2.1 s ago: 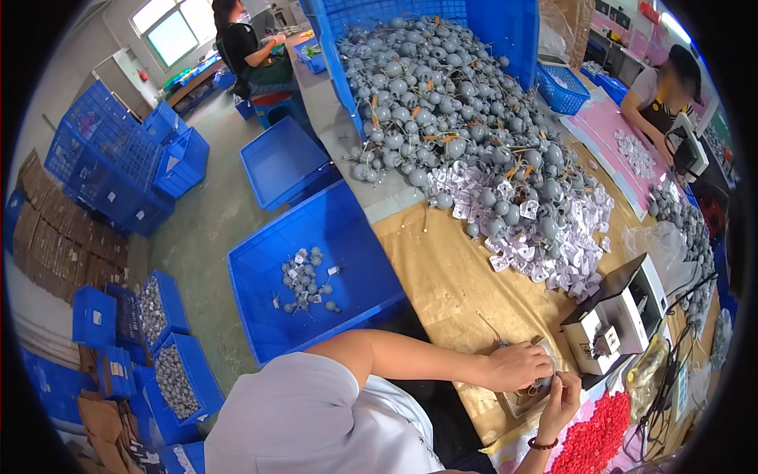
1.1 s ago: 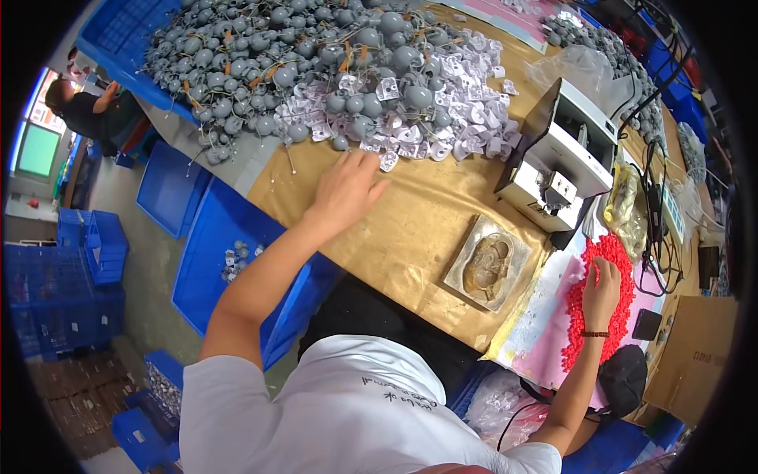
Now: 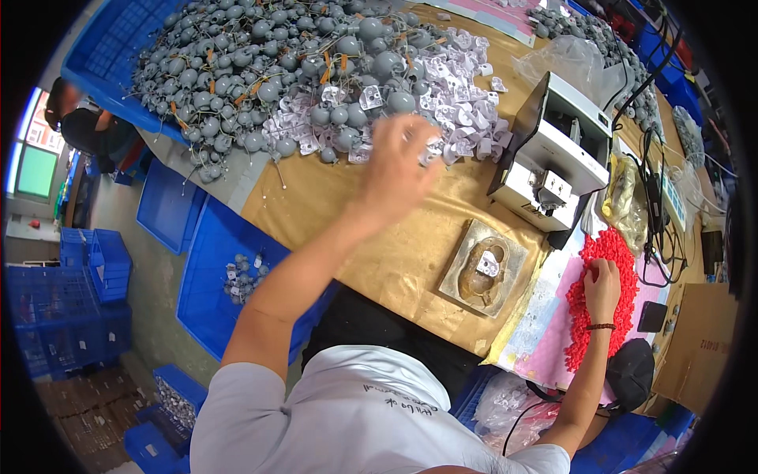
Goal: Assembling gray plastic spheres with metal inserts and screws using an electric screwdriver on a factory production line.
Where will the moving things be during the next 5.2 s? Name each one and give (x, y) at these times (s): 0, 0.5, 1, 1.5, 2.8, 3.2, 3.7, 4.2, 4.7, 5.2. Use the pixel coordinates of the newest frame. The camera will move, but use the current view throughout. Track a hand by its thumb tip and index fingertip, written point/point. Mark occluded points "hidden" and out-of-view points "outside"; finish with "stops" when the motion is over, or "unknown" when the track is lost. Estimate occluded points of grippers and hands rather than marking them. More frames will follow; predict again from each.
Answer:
gray wired sphere pair: (402, 103) (381, 19) outside outside (457, 11) (503, 228) (452, 299) (450, 282) (446, 252) (452, 253)
left hand: (436, 165)/(439, 135) (387, 42)/(378, 3) outside outside (454, 39)/outside (497, 284)/(545, 193) (448, 312)/(457, 297) (444, 298)/(456, 287) (459, 285)/(486, 263) (466, 280)/(485, 263)
right hand: (595, 273)/(597, 269) (600, 273)/(603, 268) (491, 274)/(498, 269) (482, 274)/(486, 269) (524, 277)/(527, 270) (523, 272)/(547, 222) (496, 279)/(495, 270) (490, 293)/(489, 271) (517, 290)/(515, 267) (528, 289)/(536, 273)

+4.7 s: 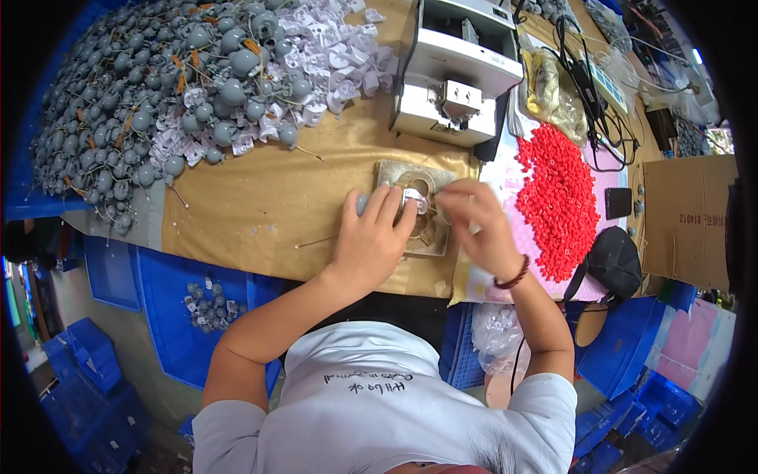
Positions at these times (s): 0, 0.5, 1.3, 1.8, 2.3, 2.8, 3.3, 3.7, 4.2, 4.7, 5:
black electric screwdriver: (493, 132) (493, 132) (493, 132) (493, 132) (532, 105) (529, 43) (530, 124) (534, 147) (518, 206) (540, 136) (533, 116)
gray wired sphere pair: (365, 206) (372, 205) (374, 201) (392, 195) (395, 192) (399, 194) (397, 194) hidden hidden hidden (421, 196)
left hand: (393, 234)/(412, 202) (397, 227)/(410, 203) (395, 226)/(407, 207) (408, 210)/(417, 188) (409, 209)/(415, 187) (411, 210)/(416, 188) (411, 209)/(411, 193) (411, 209)/(414, 190) (411, 216)/(411, 194) (410, 210)/(412, 186) (415, 211)/(419, 186)
right hand: (457, 220)/(444, 197) (470, 214)/(472, 195) (423, 208)/(421, 172) (464, 162)/(470, 137) (525, 101)/(550, 95) (481, 32)/(505, 21) (449, 147)/(484, 79) (442, 170)/(488, 97) (426, 210)/(471, 148) (489, 143)/(505, 119) (534, 130)/(540, 116)

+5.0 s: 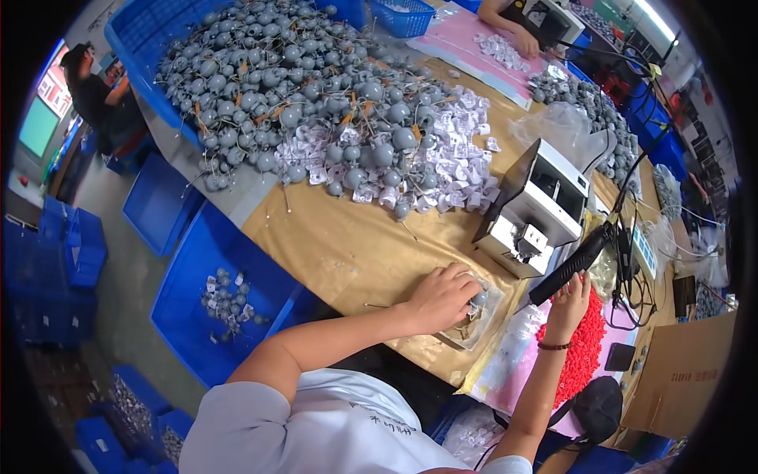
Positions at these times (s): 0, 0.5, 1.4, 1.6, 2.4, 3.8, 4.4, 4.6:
black electric screwdriver: (573, 264) (538, 272) stops
gray wired sphere pair: (471, 299) (470, 301) (301, 293) hidden hidden hidden hidden hidden
left hand: (461, 308)/(473, 290) (462, 312)/(475, 296) (293, 296)/(307, 286) (273, 256)/(276, 247) (322, 179)/(321, 171) (462, 311)/(473, 303) (397, 120)/(415, 118) (413, 120)/(419, 117)
right hand: (570, 276)/(578, 266) (488, 302)/(489, 297) (543, 294)/(537, 295) (566, 304)/(564, 302) (568, 318)/(570, 315) (534, 315)/(539, 310) (461, 312)/(466, 306) (461, 312)/(466, 304)

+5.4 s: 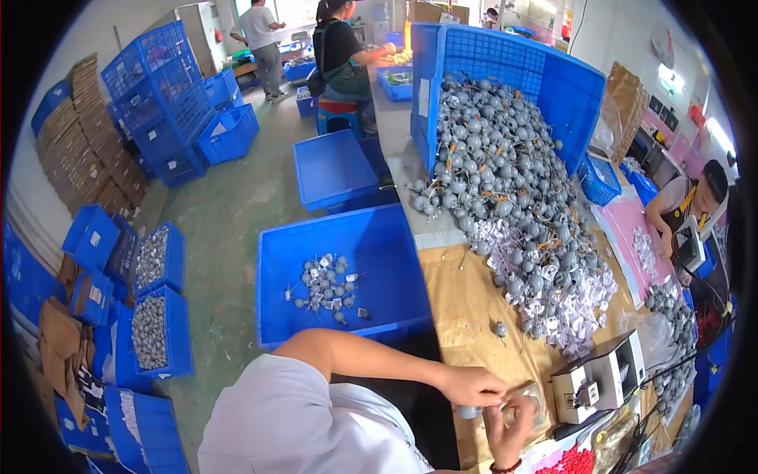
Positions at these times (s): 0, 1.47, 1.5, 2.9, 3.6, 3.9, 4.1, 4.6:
gray wired sphere pair: (469, 410) (436, 401) (437, 401) (496, 413) (506, 385) (510, 388) stops
left hand: (497, 403)/(487, 403) (432, 416)/(452, 402) (434, 415)/(453, 400) (490, 418)/(513, 413) (497, 410)/(526, 406) stops
right hand: (498, 409)/(511, 400) (461, 415)/(465, 409) (461, 415)/(465, 410) (515, 426)/(525, 411) (518, 428)/(524, 415) (520, 454)/(538, 438) (511, 451)/(530, 437) (539, 431)/(552, 420)

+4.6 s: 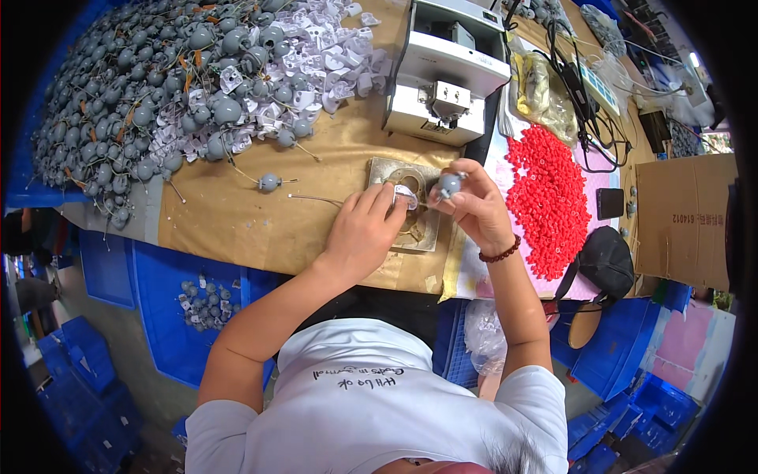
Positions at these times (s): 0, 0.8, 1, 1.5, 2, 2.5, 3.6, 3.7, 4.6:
black electric screwdriver: (484, 134) (484, 134) (484, 134) (589, 101) (498, 69) (515, 120) (527, 121) (524, 121) (483, 141)
gray wired sphere pair: (370, 201) (389, 187) (391, 188) (393, 189) (391, 189) hidden (391, 192) (391, 193) (268, 292)
left hand: (389, 224)/(403, 198) (402, 205)/(411, 180) (401, 206)/(411, 181) (402, 206)/(410, 180) (401, 204)/(407, 181) (404, 205)/(402, 187) (401, 204)/(405, 179) (401, 205)/(405, 180) (265, 293)/(272, 271)
right hand: (450, 199)/(448, 169) (419, 191)/(423, 155) (493, 119)/(505, 102) (547, 83)/(580, 52) (448, 72)/(468, 34) (423, 153)/(450, 93) (508, 116)/(519, 100) (511, 120)/(521, 105) (512, 171)/(511, 159)

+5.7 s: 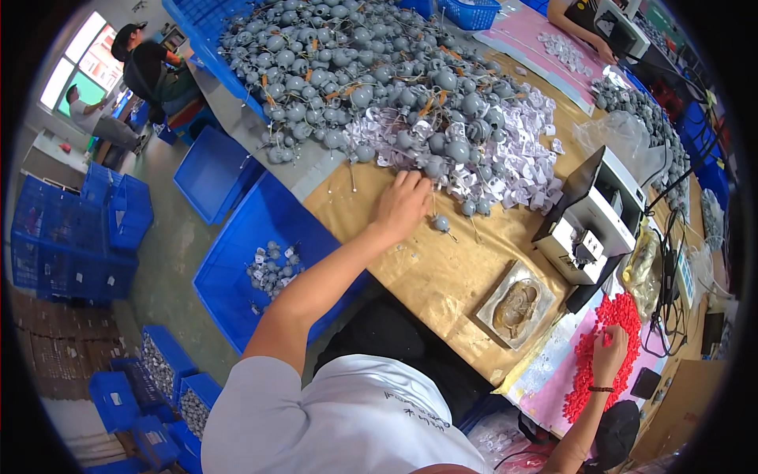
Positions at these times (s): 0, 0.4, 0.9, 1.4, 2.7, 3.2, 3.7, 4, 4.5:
white plastic insert: hidden (411, 214) (521, 310) (523, 299) stops
gray wired sphere pair: hidden hidden hidden hidden (514, 304) (490, 307) (497, 279) (493, 275) (490, 273)
left hand: (428, 199)/(426, 187) (413, 222)/(411, 205) (512, 319)/(523, 306) (496, 231)/(508, 213) (509, 324)/(538, 286) (494, 324)/(507, 294) (494, 294)/(506, 273) (498, 313)/(522, 300) (497, 314)/(517, 303)
right hand: (605, 338)/(609, 334) (585, 342)/(588, 341) (544, 327)/(552, 326) (513, 317)/(521, 308) (529, 333)/(523, 317) (526, 318)/(525, 300) (520, 328)/(523, 305) (530, 328)/(525, 312) (545, 333)/(555, 321)

